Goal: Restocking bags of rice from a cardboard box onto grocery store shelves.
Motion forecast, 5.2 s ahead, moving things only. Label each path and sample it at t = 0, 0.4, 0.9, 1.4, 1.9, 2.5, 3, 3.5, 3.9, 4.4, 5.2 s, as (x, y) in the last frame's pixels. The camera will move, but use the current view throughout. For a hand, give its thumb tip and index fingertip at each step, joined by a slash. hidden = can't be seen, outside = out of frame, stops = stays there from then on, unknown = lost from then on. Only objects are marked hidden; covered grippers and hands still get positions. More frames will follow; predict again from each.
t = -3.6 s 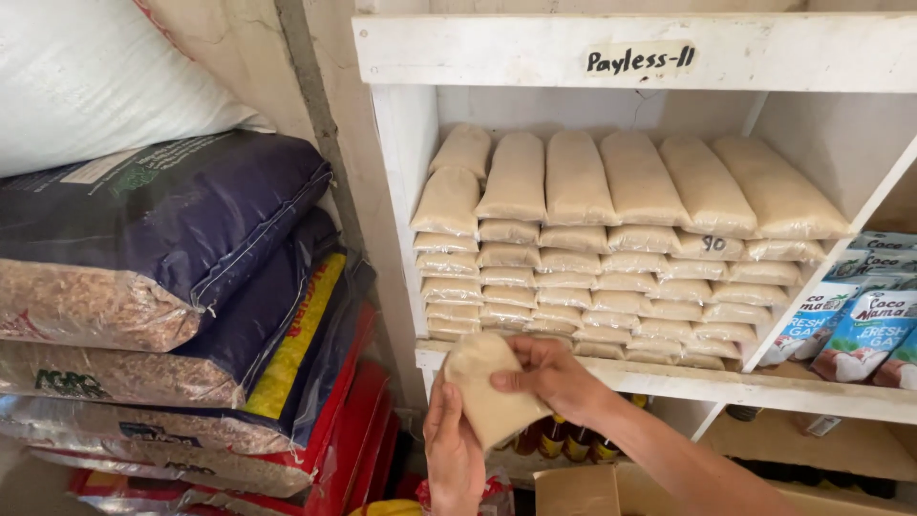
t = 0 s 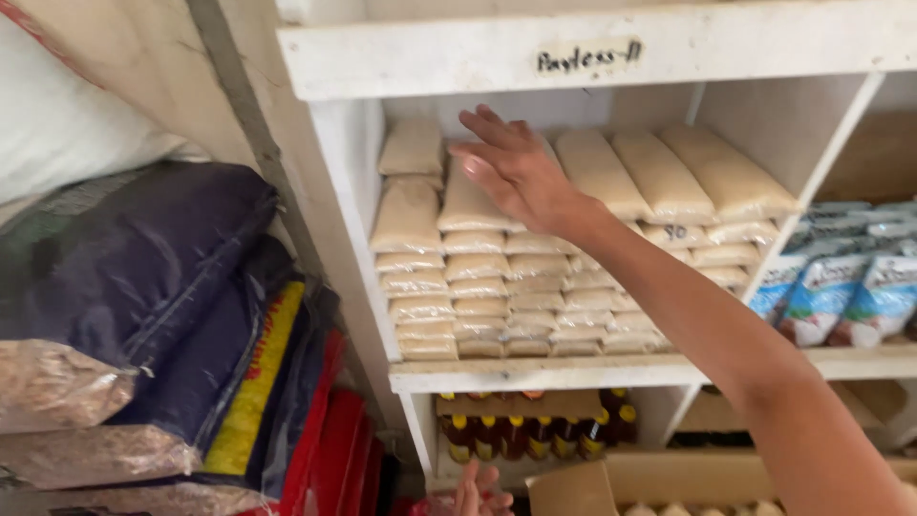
left hand: (460, 486)/(471, 465) (526, 476)/(533, 455) outside outside outside outside outside outside/(721, 499) (715, 510)/(737, 512) (698, 501)/(720, 504) (660, 489)/(668, 495)
right hand: (473, 167)/(455, 148) (699, 318)/(701, 310) outside outside outside outside outside outside outside (782, 511)/(740, 478) (707, 492)/(674, 475)

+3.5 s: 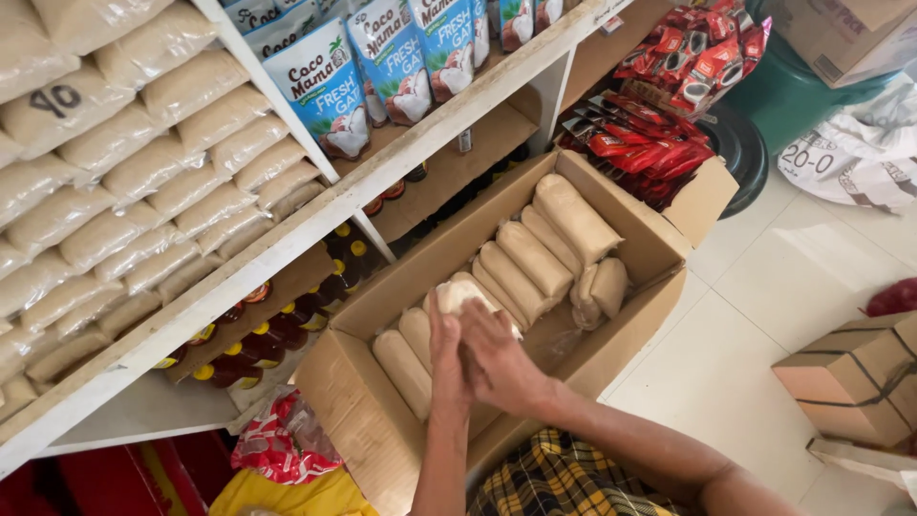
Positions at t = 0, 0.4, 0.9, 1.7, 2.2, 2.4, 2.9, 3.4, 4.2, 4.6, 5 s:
small clear bag of rice: (467, 310) (442, 327) (440, 341) (394, 352) (303, 376) (179, 422) (316, 404) (336, 412) (365, 393) (374, 389) (379, 390)
left hand: (453, 322)/(438, 296) (421, 322)/(443, 304) (404, 327)/(432, 306) (367, 345)/(382, 339) (324, 411)/(301, 383) (208, 456)/(166, 424) (333, 432)/(306, 396) (354, 436)/(337, 413) (372, 438)/(343, 421) (374, 452)/(364, 435) (391, 428)/(377, 417)
right hand: (474, 358)/(455, 314) (451, 365)/(436, 325) (442, 306)/(421, 288) (398, 323)/(380, 319) (354, 331)/(329, 328) (381, 326)/(358, 327) (315, 365)/(291, 330) (350, 408)/(333, 377) (380, 394)/(344, 354) (385, 388)/(352, 357) (393, 394)/(357, 357)

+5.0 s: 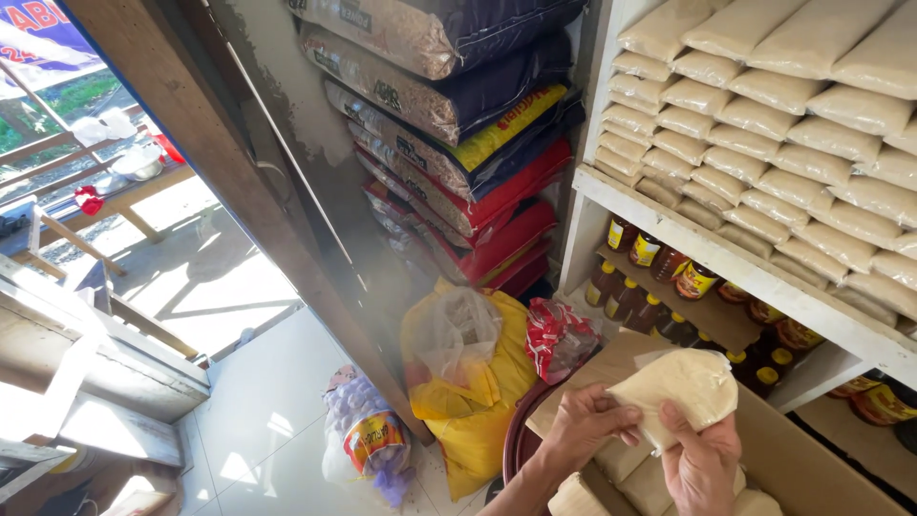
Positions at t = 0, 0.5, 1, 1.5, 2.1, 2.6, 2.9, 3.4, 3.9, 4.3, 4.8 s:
small clear bag of rice: (676, 396) (674, 395) (652, 373) (650, 364) (659, 365) (662, 362) (667, 369) (671, 375) (653, 363) (634, 351) (631, 352)
left hand: (634, 411)/(636, 397) (645, 442)/(643, 432) (612, 406)/(617, 408) (627, 404)/(628, 405) (632, 413)/(628, 396) (632, 398)/(622, 410) (609, 363)/(612, 371) (613, 367)/(618, 377) (614, 375)/(622, 367) (599, 369)/(611, 346) (622, 371)/(628, 340)
right hand: (672, 410)/(697, 372) (669, 404)/(696, 375) (654, 379)/(676, 356) (648, 369)/(677, 343) (655, 370)/(685, 348) (659, 369)/(689, 345) (663, 373)/(697, 347) (670, 378)/(704, 350) (660, 369)/(683, 345) (644, 352)/(662, 329) (658, 343)/(650, 329)

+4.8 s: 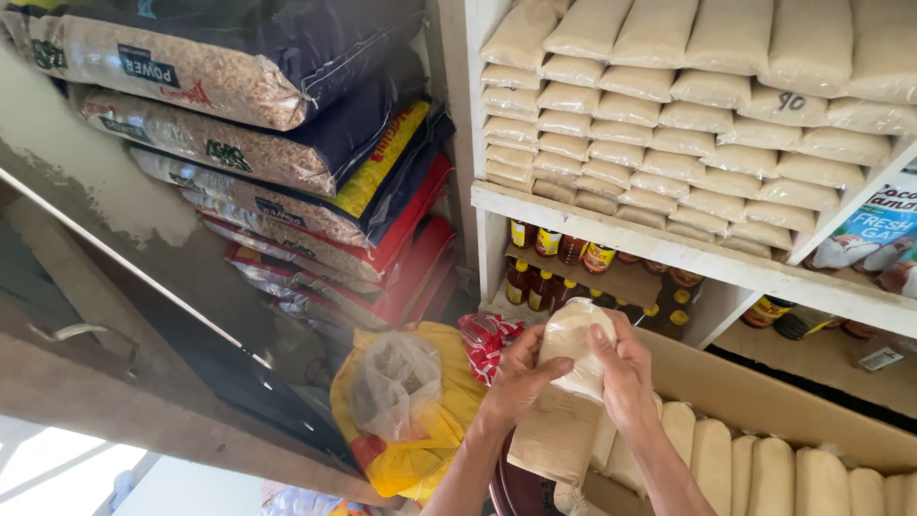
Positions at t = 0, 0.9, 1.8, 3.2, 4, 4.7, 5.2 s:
small clear bag of rice: (576, 345) outside (512, 14) (530, 19) (530, 19) hidden hidden
left hand: (572, 366)/(567, 332) outside (514, 37)/(501, 10) (557, 88)/(505, 31) (598, 169)/(564, 113) (600, 431)/(616, 392) (601, 427)/(609, 397)
right hand: (597, 330)/(584, 315) (633, 377)/(627, 365) (634, 393)/(627, 385) (623, 414)/(615, 410) (621, 438)/(617, 444) (624, 482)/(627, 465) outside

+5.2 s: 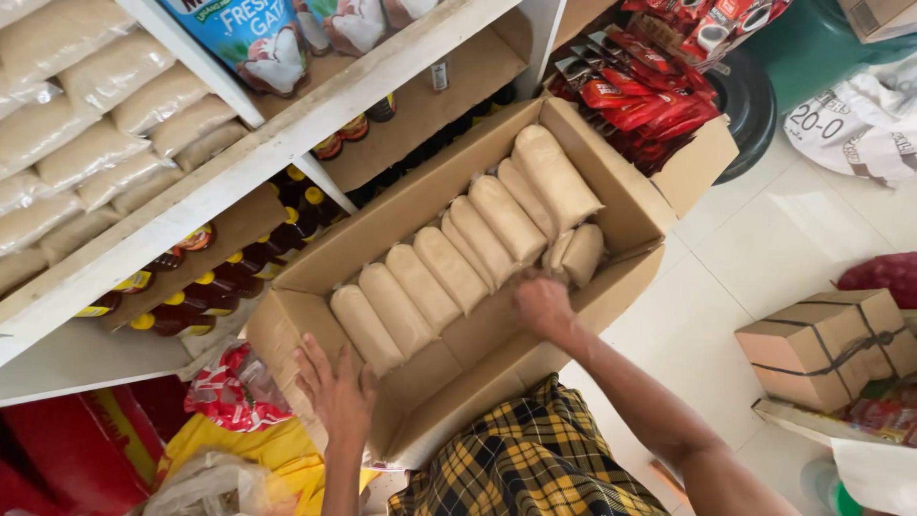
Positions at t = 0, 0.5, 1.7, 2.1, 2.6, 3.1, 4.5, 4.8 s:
small clear bag of rice: (582, 254) (591, 245) (508, 307) (437, 320) (432, 353) (388, 345) (358, 353) (337, 349)
left hand: (368, 369)/(345, 345) (368, 371)/(346, 347) (461, 302)/(456, 284) (427, 306)/(446, 292) (422, 325)/(433, 303) (361, 322)/(396, 297) (356, 339)/(353, 307) (328, 331)/(324, 303)
right hand: (518, 305)/(526, 302) (559, 278)/(579, 233) (534, 312)/(531, 290) (464, 358)/(443, 352) (424, 312)/(405, 284) (419, 414)/(403, 393) (385, 356)/(374, 317) (368, 338)/(359, 297)

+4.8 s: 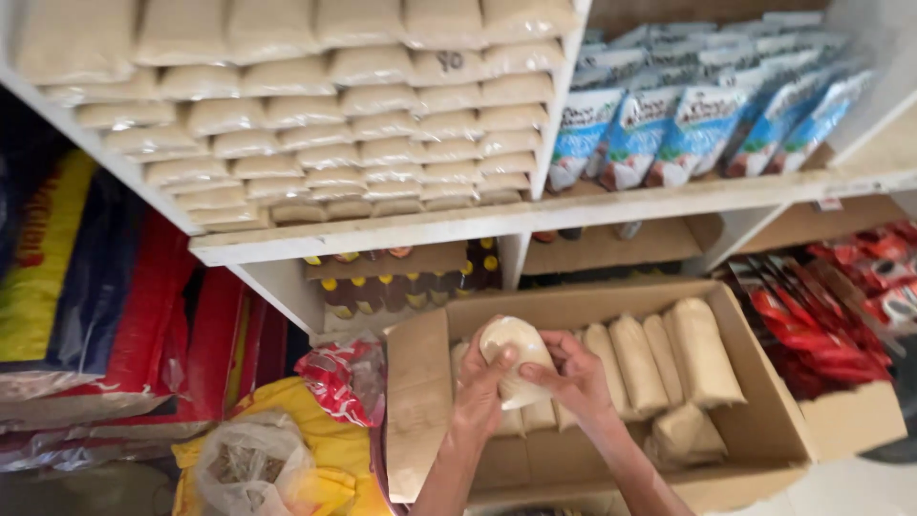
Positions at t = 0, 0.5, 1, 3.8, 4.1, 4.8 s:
small clear bag of rice: (517, 360) (464, 315) (393, 324) outside outside hidden
left hand: (504, 345)/(503, 326) (455, 309)/(443, 284) (392, 325)/(376, 292) unknown
right hand: (525, 369)/(528, 336) (479, 334)/(480, 297) (413, 342)/(404, 289) outside (212, 83)/(194, 35) (583, 292)/(581, 304)

